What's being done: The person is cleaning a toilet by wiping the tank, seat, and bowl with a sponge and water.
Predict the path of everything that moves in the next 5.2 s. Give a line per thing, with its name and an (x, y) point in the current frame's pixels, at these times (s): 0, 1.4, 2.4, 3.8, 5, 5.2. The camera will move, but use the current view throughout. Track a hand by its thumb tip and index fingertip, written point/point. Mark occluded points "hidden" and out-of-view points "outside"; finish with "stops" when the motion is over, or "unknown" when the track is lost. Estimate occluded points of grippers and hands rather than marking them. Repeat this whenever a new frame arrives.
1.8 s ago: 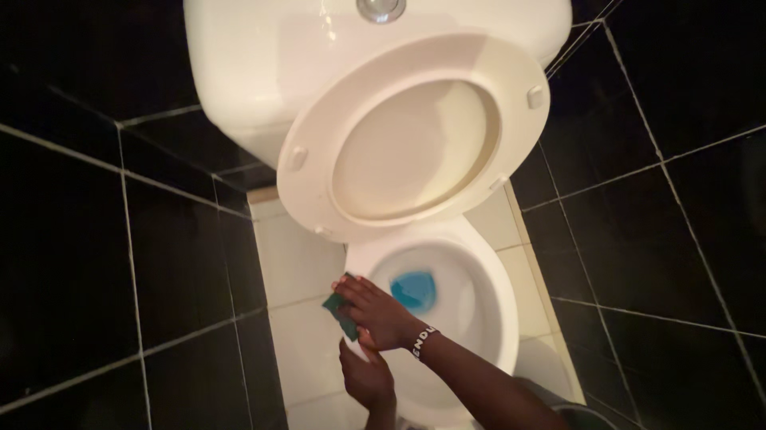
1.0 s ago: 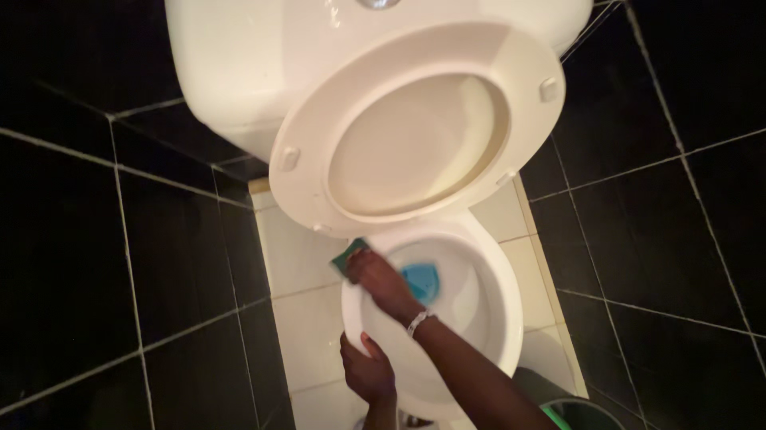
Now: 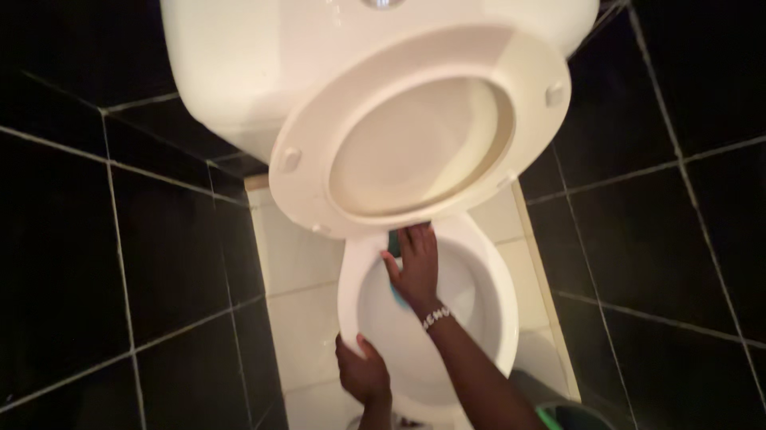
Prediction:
green sponge: (401, 241) (423, 236) (338, 272) (469, 425) (545, 327) (550, 297)
left hand: (360, 337)/(341, 334) (357, 343)/(338, 339) (364, 342)/(345, 338) outside/(340, 417) (411, 404)/(395, 377) (421, 413)/(402, 382)
right hand: (391, 250)/(402, 227) (411, 255)/(416, 233) (334, 293)/(331, 274) outside/(445, 417) (524, 317)/(563, 298) (524, 306)/(565, 285)

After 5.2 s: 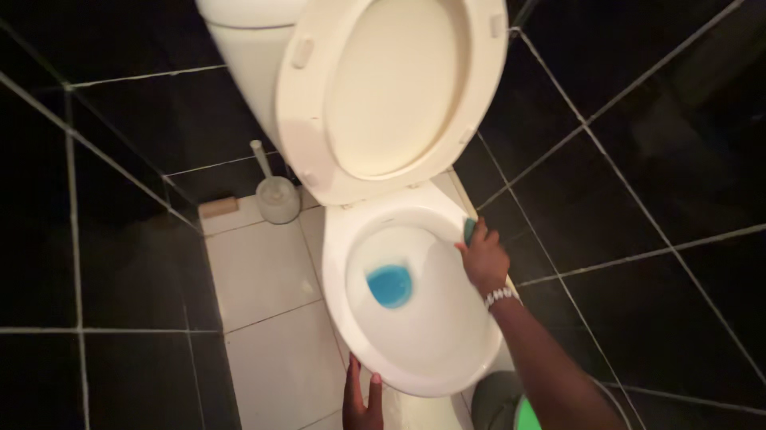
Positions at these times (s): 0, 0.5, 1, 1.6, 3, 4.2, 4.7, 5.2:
green sponge: (472, 232) (474, 219) (487, 219) (487, 249) (391, 325) (371, 328) (367, 346) (491, 404)
left hand: (371, 363)/(351, 341) (388, 385)/(365, 365) (398, 386)/(372, 366) (389, 385)/(367, 367) (339, 387)/(334, 379) (355, 404)/(356, 404) (342, 418)/(342, 410) outside/(375, 427)
right hand: (453, 245)/(481, 219) (454, 247)/(481, 219) (467, 247)/(498, 216) (471, 270)/(486, 241) (384, 348)/(398, 306) (356, 335)/(371, 302) (359, 355)/(377, 316) (494, 407)/(490, 384)

